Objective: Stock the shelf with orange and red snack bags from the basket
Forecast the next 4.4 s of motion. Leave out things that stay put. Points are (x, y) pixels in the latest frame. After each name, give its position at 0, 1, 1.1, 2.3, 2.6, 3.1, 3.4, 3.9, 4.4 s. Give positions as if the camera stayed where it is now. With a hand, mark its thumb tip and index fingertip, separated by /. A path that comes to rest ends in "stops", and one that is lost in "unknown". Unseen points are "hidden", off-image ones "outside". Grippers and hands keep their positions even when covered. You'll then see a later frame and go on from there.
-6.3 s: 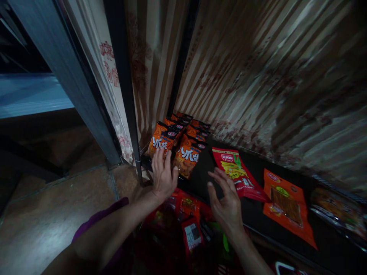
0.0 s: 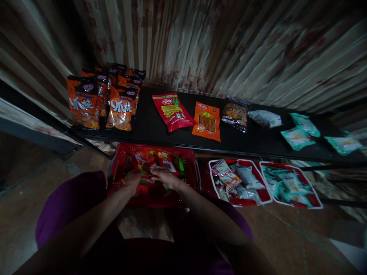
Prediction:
red snack bag with yellow sticks picture: (171, 112) (171, 112) (171, 112) (172, 117) (173, 114) (170, 116) (170, 113) (181, 134) (170, 144)

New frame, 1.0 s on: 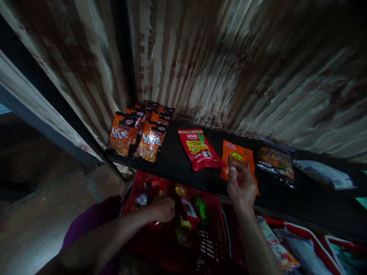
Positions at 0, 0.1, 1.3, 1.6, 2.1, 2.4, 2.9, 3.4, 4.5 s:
red snack bag with yellow sticks picture: (198, 150) (198, 150) (198, 156) (200, 154) (198, 156) (198, 153) (210, 179) (196, 188) (198, 178)
left hand: (173, 212)/(171, 219) (171, 220)/(170, 225) (184, 170)/(180, 166) (185, 164)/(184, 167) (185, 168)/(181, 168) (183, 167)/(177, 167) (191, 186)/(188, 186) (185, 159)/(187, 164) (186, 160)/(186, 162)

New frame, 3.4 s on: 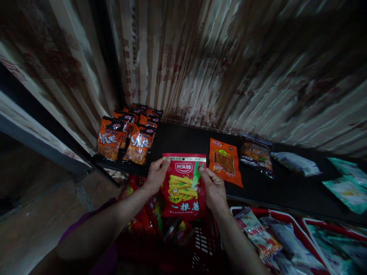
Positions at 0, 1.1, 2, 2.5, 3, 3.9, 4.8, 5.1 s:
red snack bag with yellow sticks picture: (183, 186) (185, 175) (187, 157) (186, 157) (188, 160) (184, 154) (192, 165) (193, 166)
left hand: (172, 159)/(175, 163) (172, 160)/(174, 162) (174, 161)/(173, 168) (174, 159)/(175, 163) (174, 159)/(175, 162) (174, 160)/(172, 156) (183, 174)/(183, 167) (182, 175)/(183, 170)
right hand: (200, 168)/(198, 168) (201, 172)/(199, 170) (212, 169)/(206, 169) (185, 187)/(188, 188) (182, 189)/(184, 191) (201, 182)/(204, 183) (212, 174)/(212, 171) (211, 174)/(211, 173)

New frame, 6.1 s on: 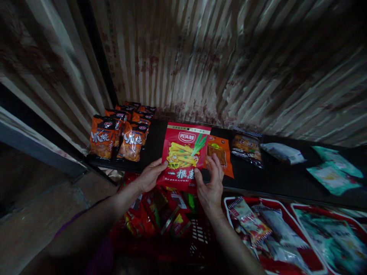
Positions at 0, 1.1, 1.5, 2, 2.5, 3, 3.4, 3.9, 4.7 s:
red snack bag with yellow sticks picture: (183, 156) (175, 162) (172, 160) (176, 163) (184, 182) (183, 182) (182, 183) (177, 175) (180, 166)
left hand: (170, 163)/(173, 159) (170, 162)/(177, 161) (163, 160)/(176, 162) (168, 167)/(178, 170) (174, 179)/(183, 189) (174, 171)/(177, 171) (171, 167)/(176, 169) (163, 158)/(171, 158) (169, 164)/(171, 163)
right hand: (197, 169)/(205, 157) (183, 195)/(178, 170) (173, 188)/(167, 171) (183, 183)/(183, 167) (208, 163)/(202, 164) (203, 163)/(198, 165) (202, 163)/(197, 164) (194, 168)/(191, 167) (196, 165)/(193, 165)

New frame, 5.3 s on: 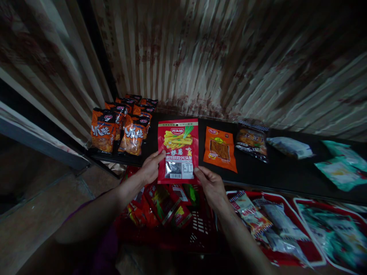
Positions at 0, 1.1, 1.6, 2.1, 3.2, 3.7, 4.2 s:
red snack bag with yellow sticks picture: (178, 150) (177, 151) (190, 149) (196, 147) (178, 142) (179, 143) (183, 141)
left hand: (167, 151)/(169, 151) (167, 148)/(172, 148) (173, 159)/(182, 152) (178, 162)/(177, 151) (164, 154)/(162, 152) (163, 151)/(161, 150) (168, 155)/(165, 153)
right hand: (194, 168)/(189, 167) (182, 178)/(182, 161) (187, 174)/(194, 156) (207, 160)/(200, 154) (183, 165)/(186, 161) (184, 165)/(188, 162) (189, 163)/(193, 162)

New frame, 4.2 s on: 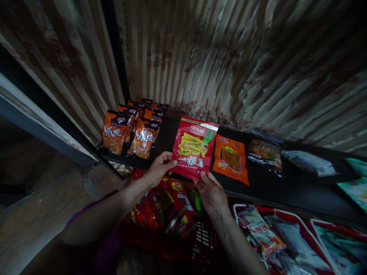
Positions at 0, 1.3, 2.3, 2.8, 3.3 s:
red snack bag with yellow sticks picture: (194, 148) (182, 128) (174, 122) hidden hidden
left hand: (179, 161)/(175, 159) (174, 150)/(175, 140) (173, 151)/(176, 141) (173, 153)/(177, 144) (173, 154)/(178, 147)
right hand: (199, 171)/(204, 171) (189, 144)/(195, 143) (182, 135)/(184, 133) unknown

